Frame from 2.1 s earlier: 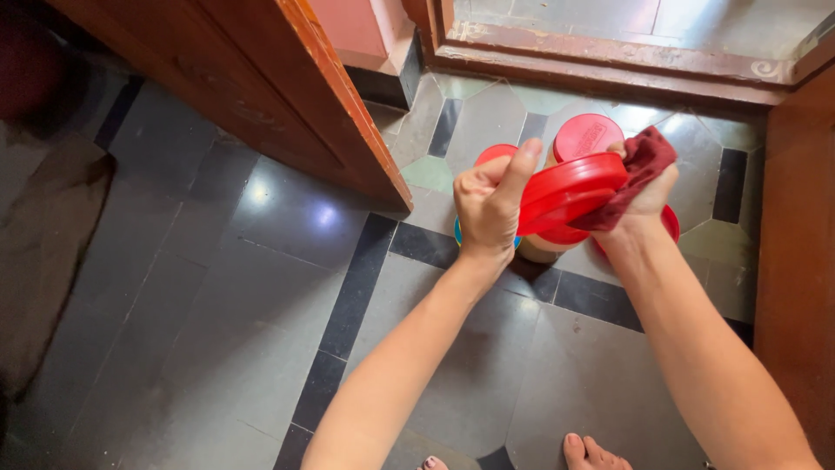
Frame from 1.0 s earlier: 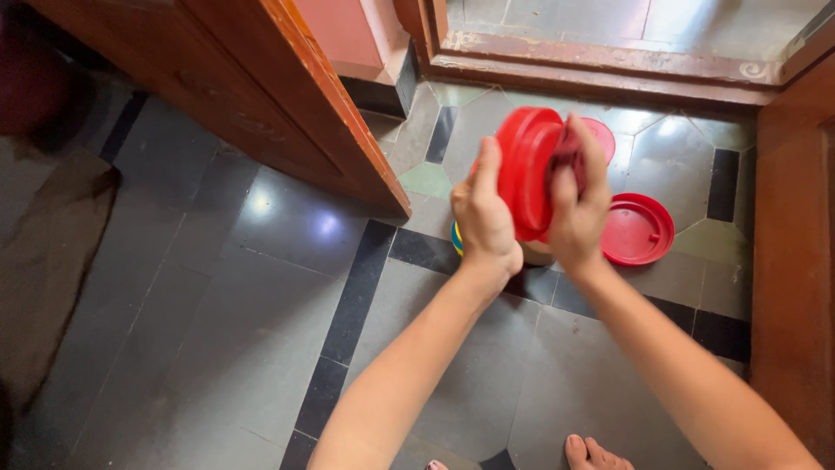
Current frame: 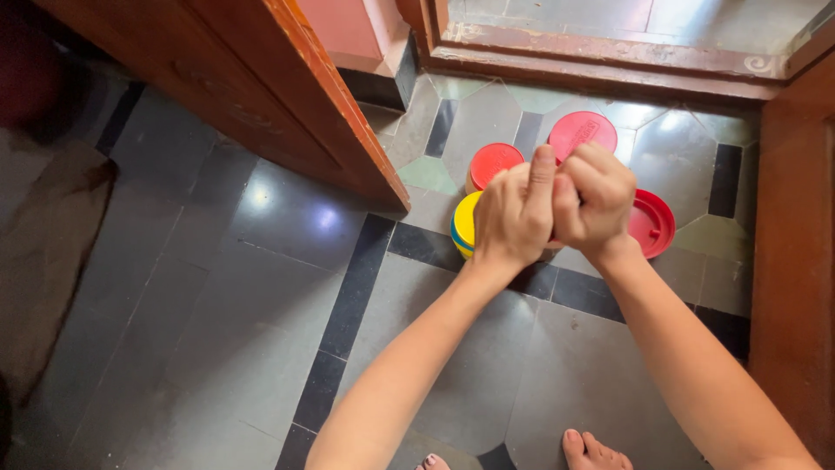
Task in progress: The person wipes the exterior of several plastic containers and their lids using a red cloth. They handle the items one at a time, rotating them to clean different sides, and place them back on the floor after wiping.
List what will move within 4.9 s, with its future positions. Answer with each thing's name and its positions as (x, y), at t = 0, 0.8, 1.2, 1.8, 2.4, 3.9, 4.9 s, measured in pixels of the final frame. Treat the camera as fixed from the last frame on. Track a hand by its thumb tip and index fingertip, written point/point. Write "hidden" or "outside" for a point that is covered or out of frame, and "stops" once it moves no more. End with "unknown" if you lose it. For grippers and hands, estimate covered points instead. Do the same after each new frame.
red plastic lid: (563, 201) (553, 197) (551, 197) (548, 194) (544, 191) (550, 138) (577, 187)
dark red cloth: (580, 187) (566, 197) (577, 202) (582, 194) (587, 186) (554, 180) (605, 184)
left hand: (550, 155)/(547, 201) (538, 148)/(539, 193) (528, 149)/(539, 191) (543, 149)/(535, 191) (561, 168)/(532, 207) (527, 138)/(559, 154) (546, 140)/(558, 188)
right hand: (577, 164)/(577, 179) (583, 154)/(573, 175) (586, 151)/(576, 177) (568, 152)/(568, 177) (586, 133)/(572, 174) (554, 204)/(570, 146) (618, 132)/(591, 159)

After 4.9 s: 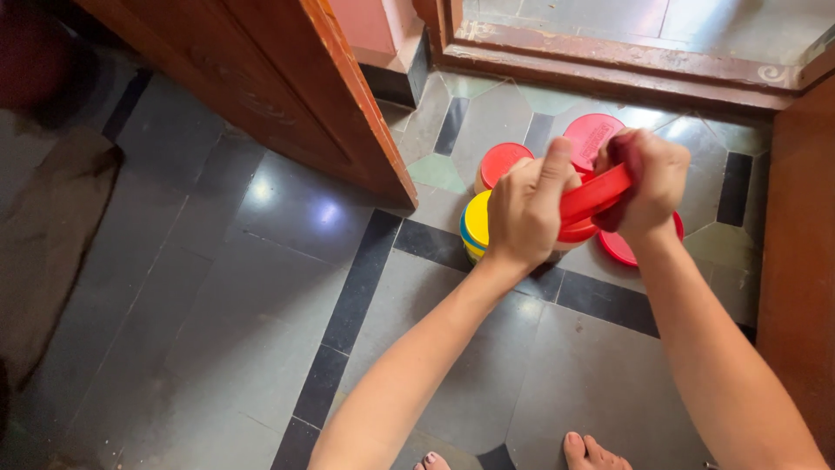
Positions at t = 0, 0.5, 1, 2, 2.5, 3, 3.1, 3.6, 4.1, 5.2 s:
red plastic lid: (590, 195) (573, 191) (569, 204) (570, 149) (566, 159) (580, 182) (579, 177) (559, 192) (539, 199) (509, 181)
dark red cloth: (617, 193) (599, 184) (592, 179) (573, 167) (597, 139) (611, 127) (631, 144) (589, 164) (567, 205) (529, 240)
left hand: (563, 146)/(571, 195) (530, 142)/(561, 194) (557, 146)/(548, 194) (531, 136)/(565, 162) (528, 135)/(568, 143) (554, 155)/(566, 205) (526, 148)/(545, 188) (542, 165)/(549, 156) (534, 167)/(551, 152) (502, 146)/(520, 146)
right hand: (632, 141)/(604, 167) (609, 139)/(598, 169) (593, 151)/(590, 174) (613, 160)/(628, 105) (571, 187)/(588, 126) (630, 142)/(602, 123) (651, 141)/(618, 131) (575, 183)/(568, 146) (548, 205)/(550, 187) (513, 252)/(515, 227)

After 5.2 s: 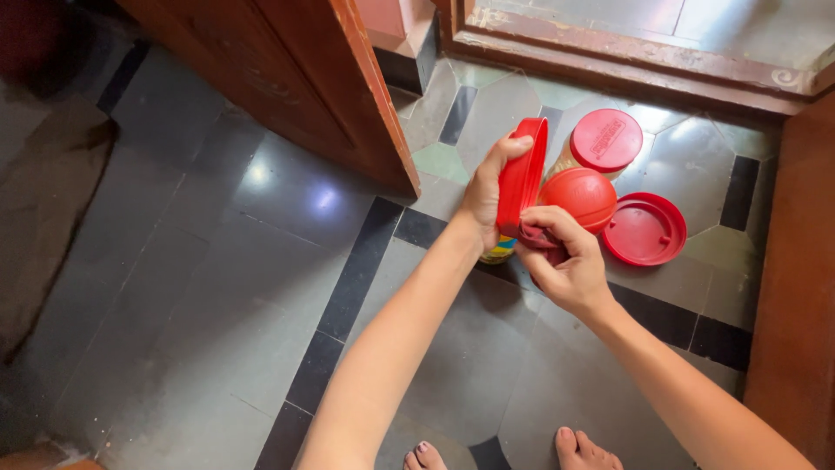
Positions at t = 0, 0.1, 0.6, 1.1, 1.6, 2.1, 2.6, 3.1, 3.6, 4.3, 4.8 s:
red plastic lid: (523, 176) (522, 181) (543, 171) (569, 164) (559, 169) (561, 171) (574, 172) (567, 176) (559, 182) (704, 172) (665, 233)
dark red cloth: (540, 238) (542, 241) (546, 229) (560, 219) (541, 224) (545, 219) (552, 221) (539, 224) (552, 227) (682, 213) (663, 209)
yellow and green jar with yellow lid: (497, 248) (497, 248) (497, 248) (497, 248) (497, 248) (497, 248) (497, 248) (497, 248) (497, 248) (497, 248) (510, 222)
left hand: (519, 139)/(537, 141) (518, 132)/(540, 150) (547, 143)/(558, 148) (561, 159)/(568, 155) (548, 149)/(565, 164) (539, 148)/(565, 159) (540, 145)/(568, 165) (534, 146)/(564, 158) (548, 154)/(563, 166) (541, 154)/(549, 151) (523, 243)/(486, 167)
right hand: (523, 249)/(526, 223) (524, 248)/(526, 226) (537, 237)/(534, 215) (536, 221)/(546, 203) (528, 229)/(537, 207) (529, 229)/(536, 209) (528, 224)/(541, 205) (524, 234)/(531, 213) (524, 223)/(534, 205) (654, 210)/(668, 204) (649, 209)/(658, 202)

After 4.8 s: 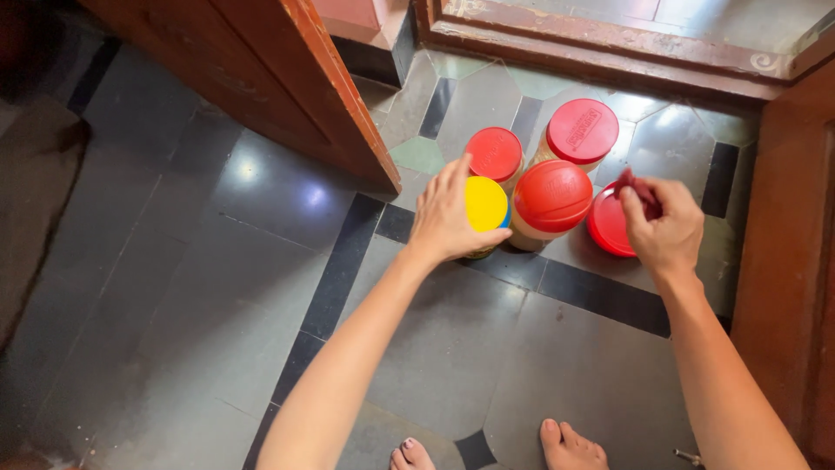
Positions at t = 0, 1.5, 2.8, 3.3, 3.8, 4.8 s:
dark red cloth: (639, 196) (587, 173) (578, 90) (554, 113) (561, 172) (589, 103)
yellow and green jar with yellow lid: (481, 215) (451, 143) (594, 128) (531, 120) (555, 106) (682, 202)
left hand: (502, 235)/(463, 159) (455, 114)/(453, 96) (548, 112)/(590, 111) (540, 113)/(588, 114) (548, 111)/(607, 114) (549, 124)/(597, 118)
right hand: (626, 196)/(634, 189) (598, 180)/(588, 164) (568, 109)/(572, 57) (559, 124)/(567, 70) (563, 172)/(562, 111) (570, 133)/(554, 103)

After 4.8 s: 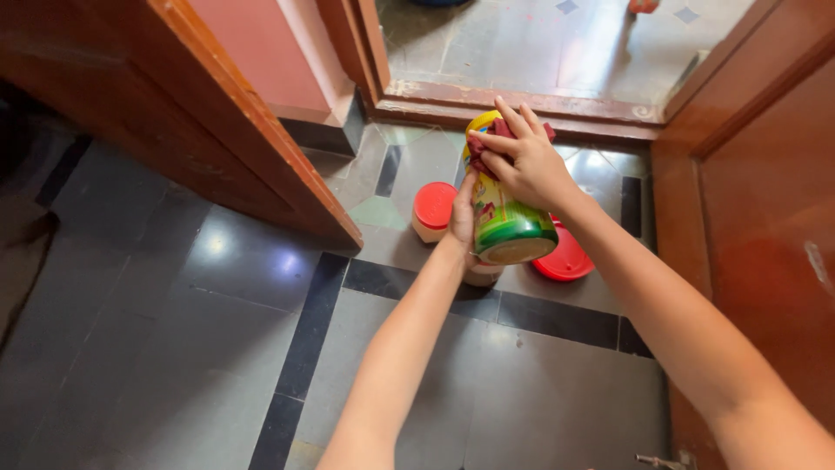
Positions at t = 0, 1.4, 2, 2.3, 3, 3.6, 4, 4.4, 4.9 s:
dark red cloth: (496, 144) (502, 195) (508, 136) (529, 117) (498, 187) (510, 159) (512, 153) (514, 153) (517, 170)
yellow and green jar with yellow lid: (506, 193) (506, 185) (512, 189) (512, 191) (503, 179) (508, 192) (502, 192) (491, 178) (483, 167)
left hand: (471, 162)/(510, 155) (473, 159)/(516, 163) (482, 165)/(521, 168) (482, 162)/(522, 165) (467, 164)/(510, 164) (479, 168)/(511, 165) (469, 170)/(502, 170) (454, 165)/(495, 159) (445, 161)/(487, 162)
right hand: (486, 167)/(470, 145) (506, 207)/(480, 199) (493, 180)/(464, 180) (496, 180)/(478, 176) (501, 207)/(484, 197) (503, 186)/(490, 174) (503, 179)/(485, 165) (519, 169)/(514, 120) (522, 187)/(524, 135)

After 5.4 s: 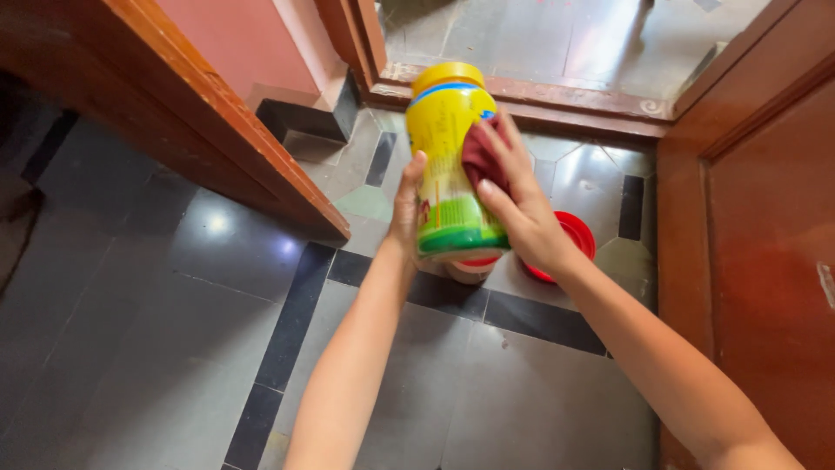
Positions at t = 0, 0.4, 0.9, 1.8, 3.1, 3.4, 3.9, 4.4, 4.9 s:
dark red cloth: (484, 155) (495, 159) (535, 122) (525, 147) (488, 149) (512, 135) (503, 169) (500, 163) (483, 166)
yellow and green jar with yellow lid: (455, 163) (465, 159) (519, 165) (519, 148) (462, 118) (452, 140) (450, 160) (445, 164) (436, 177)
left hand: (419, 156)/(464, 147) (442, 142)/(487, 136) (486, 134)/(526, 133) (490, 133)/(532, 124) (435, 115)/(478, 99) (423, 138)/(444, 111) (466, 144)/(429, 98) (459, 144)/(414, 108) (428, 144)/(434, 119)
right hand: (485, 185)/(481, 126) (488, 186)/(488, 128) (516, 165)/(514, 116) (509, 181)/(508, 128) (467, 209)/(497, 101) (451, 209)/(457, 130) (431, 223)/(454, 156) (440, 214)/(475, 148) (426, 225)/(461, 146)

